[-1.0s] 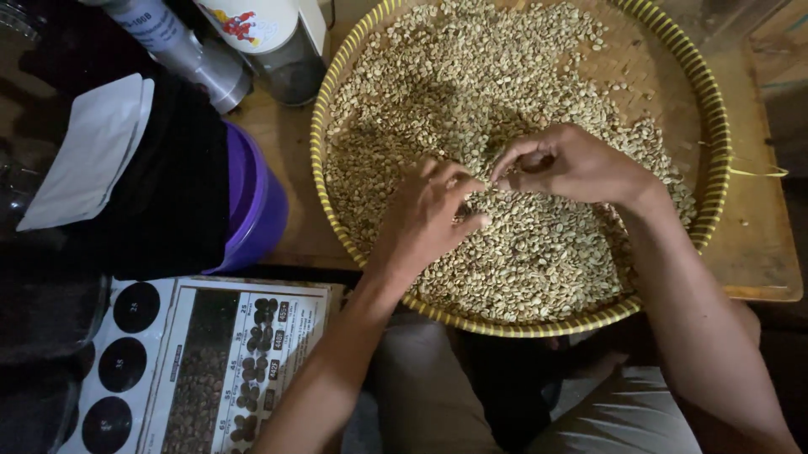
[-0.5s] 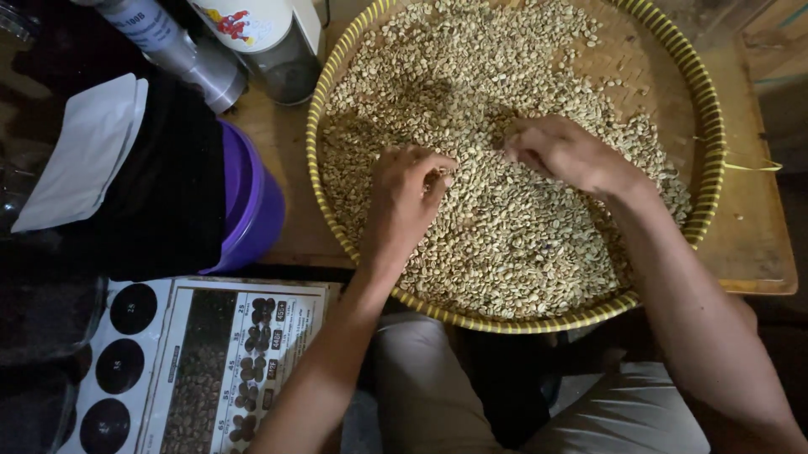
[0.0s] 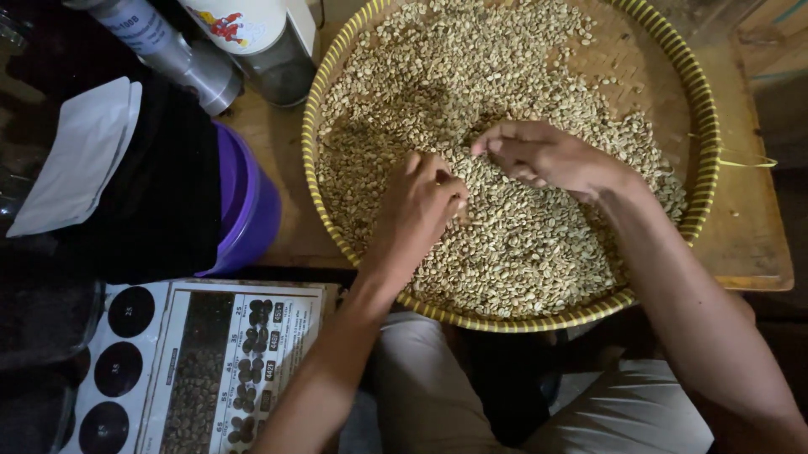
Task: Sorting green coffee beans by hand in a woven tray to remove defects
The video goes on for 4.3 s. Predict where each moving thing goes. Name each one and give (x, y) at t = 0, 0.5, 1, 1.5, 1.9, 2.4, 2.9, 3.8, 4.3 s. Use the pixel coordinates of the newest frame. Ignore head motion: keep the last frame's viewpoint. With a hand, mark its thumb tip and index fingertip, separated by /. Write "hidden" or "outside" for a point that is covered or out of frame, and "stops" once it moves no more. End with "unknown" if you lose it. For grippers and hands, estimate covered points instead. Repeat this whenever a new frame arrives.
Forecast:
left hand: (458, 200)/(460, 201) (462, 185)/(465, 176) (455, 203)/(458, 198) (462, 216)/(461, 213) (465, 184)/(458, 180) (444, 167)/(434, 168) (434, 178)/(448, 171) (416, 171)/(432, 163) (420, 172)/(429, 162)
right hand: (495, 148)/(482, 171) (490, 177)/(470, 187) (493, 162)/(476, 171) (490, 161)/(479, 177) (480, 180)/(470, 190) (496, 149)/(480, 172) (494, 151)/(479, 172) (457, 200)/(437, 196) (454, 202)/(447, 187)

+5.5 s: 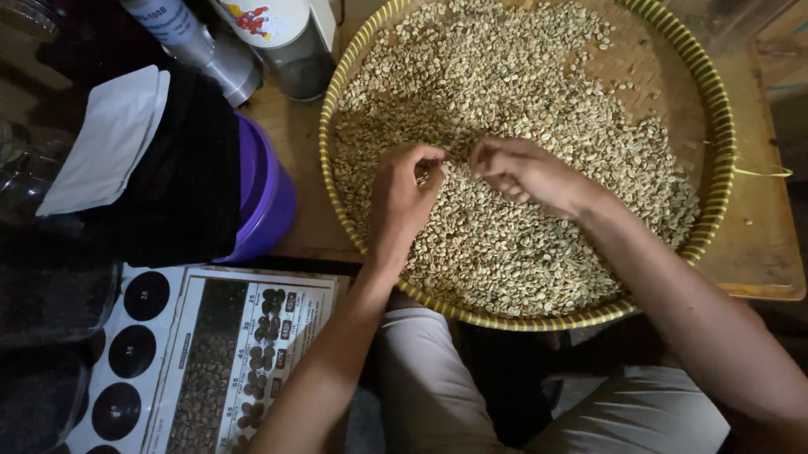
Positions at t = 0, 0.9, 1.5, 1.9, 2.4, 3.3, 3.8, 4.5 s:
left hand: (440, 172)/(444, 159) (460, 227)/(460, 215) (466, 231)/(462, 216) (468, 211)/(462, 204) (469, 174)/(476, 162) (496, 241)/(496, 237) (477, 197)/(473, 193) (551, 230)/(502, 149)
right hand: (484, 171)/(470, 176) (483, 158)/(491, 181) (483, 160)/(490, 183) (477, 184)/(481, 199) (478, 178)/(472, 185) (503, 156)/(492, 171) (495, 168)/(479, 178) (566, 91)/(551, 112)

